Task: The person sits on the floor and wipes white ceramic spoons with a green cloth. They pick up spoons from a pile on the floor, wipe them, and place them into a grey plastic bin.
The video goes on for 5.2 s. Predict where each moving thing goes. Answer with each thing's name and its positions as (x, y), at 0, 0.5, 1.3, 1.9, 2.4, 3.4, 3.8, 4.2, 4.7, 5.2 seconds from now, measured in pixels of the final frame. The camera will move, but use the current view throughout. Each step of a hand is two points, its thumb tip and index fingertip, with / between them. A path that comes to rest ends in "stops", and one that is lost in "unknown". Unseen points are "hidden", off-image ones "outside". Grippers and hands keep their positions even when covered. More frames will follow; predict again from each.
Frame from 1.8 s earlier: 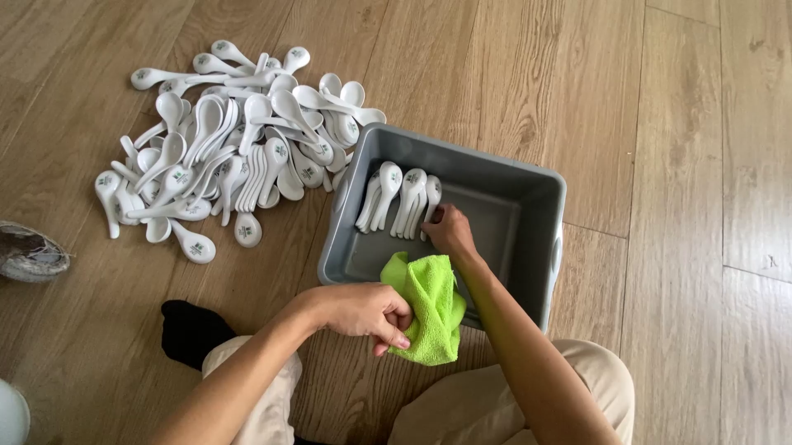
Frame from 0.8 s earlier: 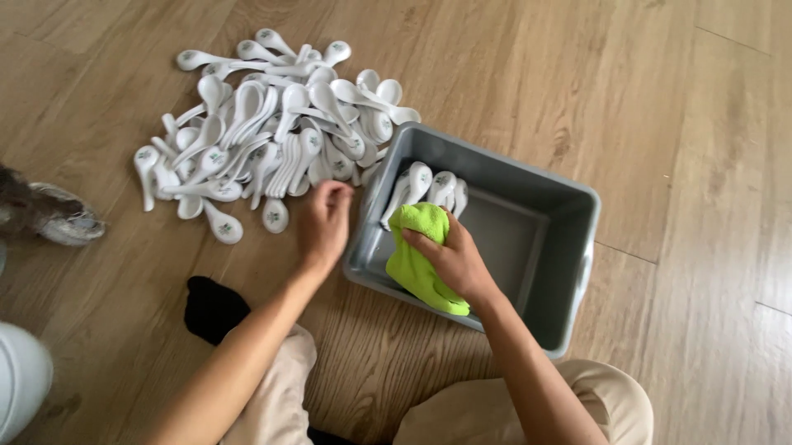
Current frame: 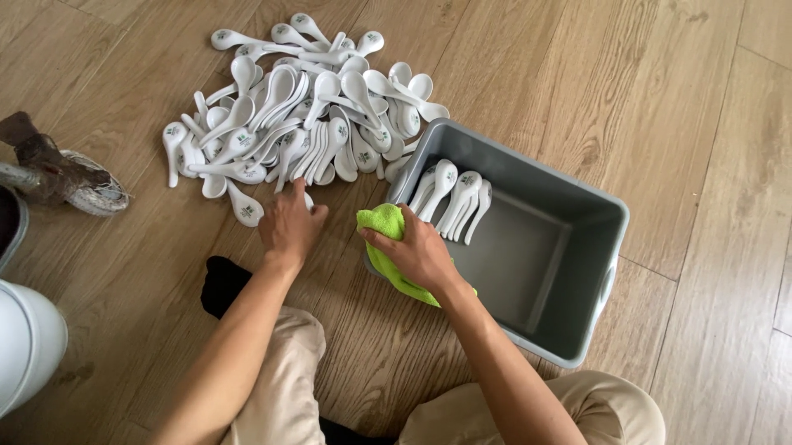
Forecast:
green cloth: (391, 251) (450, 257) (514, 284) (497, 330) (485, 296) (494, 279) (482, 313) (464, 304) (470, 264) (465, 275)
white ceramic spoon: (306, 200) (363, 211) (593, 255) (485, 269) (506, 256) (487, 252) (481, 250) (497, 250) (488, 264) (511, 255)
left hand: (318, 210)/(303, 188) (328, 158)/(313, 163) (558, 236)/(543, 250) (441, 224)/(468, 223) (468, 242)/(481, 217) (466, 226)/(493, 242) (431, 213)/(456, 209) (444, 219)/(472, 217) (444, 228)/(464, 226) (466, 231)/(484, 230)
right hand: (369, 230)/(394, 219) (454, 253)/(474, 215) (510, 270)/(532, 232) (475, 325)/(478, 290) (473, 277)/(486, 242) (478, 281)/(506, 225) (471, 319)/(469, 266) (463, 319)/(452, 267) (468, 288)/(464, 244) (459, 303)/(454, 264)

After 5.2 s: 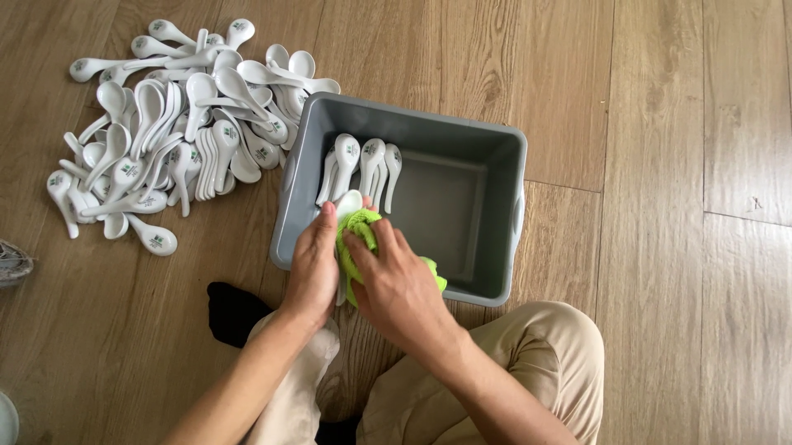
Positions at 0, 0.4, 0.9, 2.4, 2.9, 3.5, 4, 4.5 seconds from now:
green cloth: (360, 247) (372, 244) (368, 289) (380, 262) (393, 297) (353, 269) (398, 233) (408, 245)
white ceramic spoon: (345, 220) (335, 232) (314, 221) (345, 247) (334, 232) (333, 221) (362, 236) (353, 213)
left hand: (330, 206)/(367, 198) (313, 196)/(360, 195) (282, 191)/(327, 181) (328, 208)/(363, 203) (310, 198)/(341, 190) (319, 195)/(341, 189) (388, 253)/(378, 200) (373, 238)/(365, 193)
right hand: (363, 276)/(346, 240) (375, 259)/(358, 202) (347, 317)/(334, 276) (374, 258)/(366, 198) (383, 324)/(364, 306) (363, 295)/(333, 266) (396, 237)/(382, 184) (410, 231)/(399, 179)

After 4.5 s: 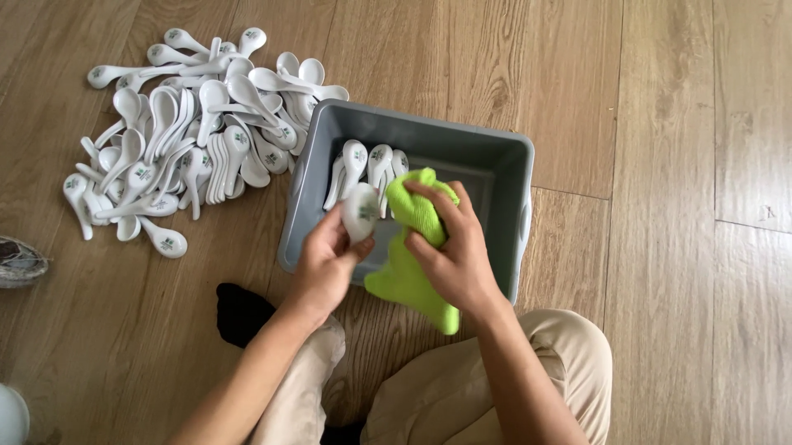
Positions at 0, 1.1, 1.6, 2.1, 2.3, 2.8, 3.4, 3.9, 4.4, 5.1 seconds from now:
green cloth: (415, 251) (383, 263) (371, 281) (385, 275) (382, 274) (417, 271) (404, 289) (404, 285) (406, 285) (368, 250)
white ceramic spoon: (360, 219) (332, 207) (312, 199) (352, 206) (358, 205) (407, 180) (422, 184) (417, 177) (407, 174) (407, 170)
left hand: (379, 244)/(372, 199) (316, 198)/(322, 172) (289, 188)/(293, 160) (338, 205)/(343, 187) (348, 209)/(354, 197) (422, 279)/(404, 252) (387, 307)/(373, 321) (390, 305)/(373, 315) (390, 304)/(375, 313) (320, 208)/(322, 195)
right hand: (416, 237)/(406, 186) (381, 283)/(357, 259) (344, 313)/(354, 292) (349, 261)/(363, 257) (345, 258)/(355, 256) (394, 208)/(400, 220) (417, 209)/(421, 211) (412, 210)/(422, 198) (405, 198)/(413, 185) (346, 246)/(355, 216)

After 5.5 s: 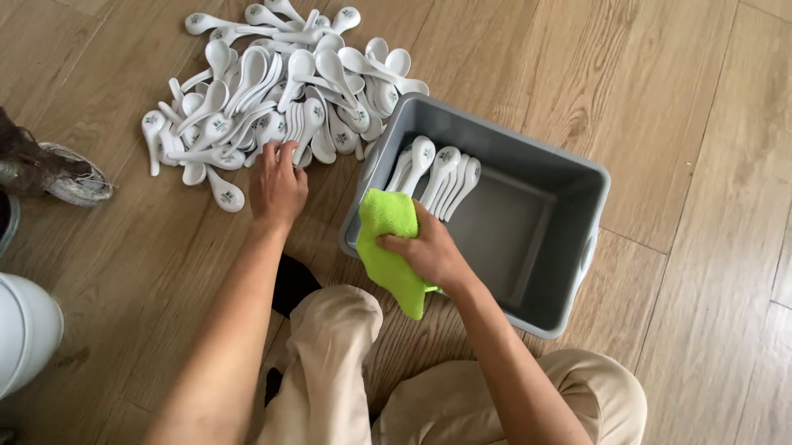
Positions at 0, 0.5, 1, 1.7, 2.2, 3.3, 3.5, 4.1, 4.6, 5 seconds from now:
green cloth: (391, 247) (384, 247) (401, 250) (442, 222) (464, 241) (456, 272) (474, 243) (469, 247) (466, 241) (441, 263)
white ceramic spoon: (311, 121) (311, 121) (314, 121) (407, 158) (445, 199) (473, 202) (472, 207) (473, 202) (446, 197) (453, 199)
left hand: (298, 171)/(296, 148) (300, 161)/(299, 154) (289, 160)/(286, 159) (344, 168)/(357, 172) (414, 219)/(413, 217) (458, 213)/(462, 192) (460, 219)/(460, 196) (464, 218)/(462, 191) (428, 207)/(437, 193) (442, 216)/(444, 193)
right hand: (376, 242)/(390, 216) (372, 242)/(387, 215) (384, 248)/(399, 215) (448, 212)/(451, 196) (459, 231)/(469, 215) (448, 260)/(455, 223) (475, 225)/(493, 186) (460, 231)/(488, 193) (468, 223)/(493, 193) (439, 258)/(435, 232)

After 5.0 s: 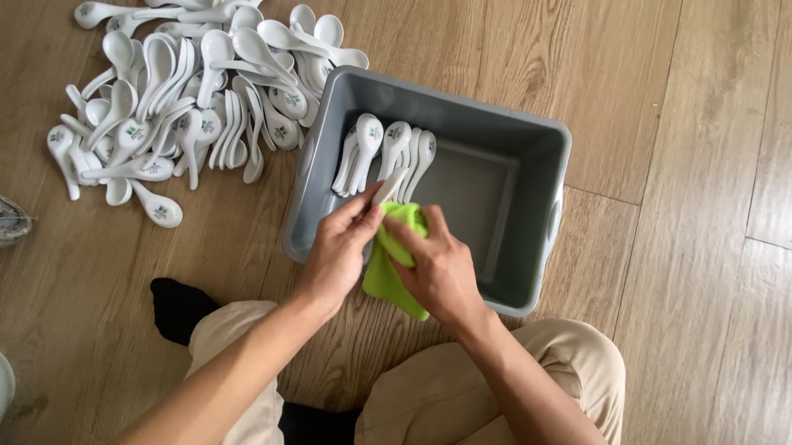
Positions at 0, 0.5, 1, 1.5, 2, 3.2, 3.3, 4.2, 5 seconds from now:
green cloth: (398, 257) (419, 233) (398, 251) (416, 234) (419, 234) (419, 240) (421, 238) (421, 229) (408, 229)
white ceramic spoon: (385, 197) (401, 226) (380, 202) (397, 204) (399, 218) (372, 219) (380, 210) (392, 214) (379, 189)
left hand: (387, 210)/(389, 182) (392, 220)/(401, 202) (370, 202)/(386, 195) (401, 202)/(399, 182) (402, 198)/(407, 189) (398, 214)/(388, 200) (404, 222)/(389, 193) (395, 235)/(401, 183) (376, 190)/(376, 158)
right hand: (397, 251)/(387, 225) (409, 226)/(410, 194) (393, 258)/(376, 228) (402, 236)/(402, 205) (406, 230)/(413, 192) (414, 220)/(420, 188) (415, 219)/(419, 185) (411, 230)/(416, 192) (395, 240)/(396, 199)

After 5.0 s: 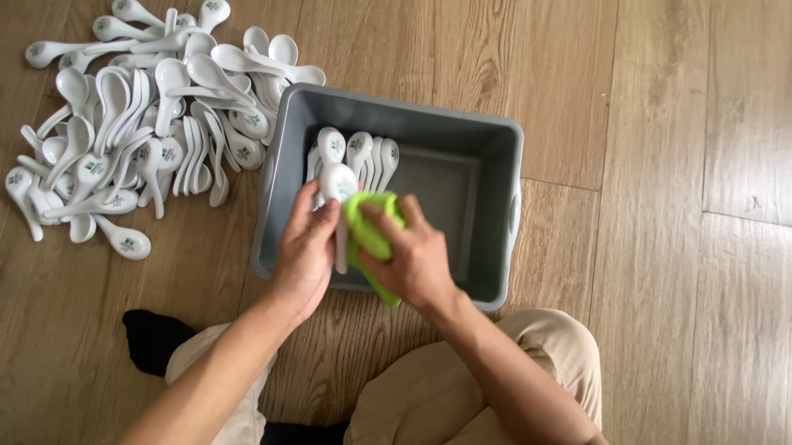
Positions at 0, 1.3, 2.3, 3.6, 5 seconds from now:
green cloth: (374, 237) (384, 234) (344, 255) (359, 263) (367, 312)
white ceramic spoon: (339, 201) (356, 225) (323, 217) (341, 210) (324, 210)
left hand: (334, 202)/(334, 172) (349, 206)/(365, 183) (315, 194)/(319, 172) (337, 193)/(351, 170) (322, 187)/(315, 171)
right hand: (363, 250)/(359, 209) (376, 230)/(384, 193) (337, 283)/(327, 246) (349, 267)/(348, 227) (326, 300)/(342, 273)

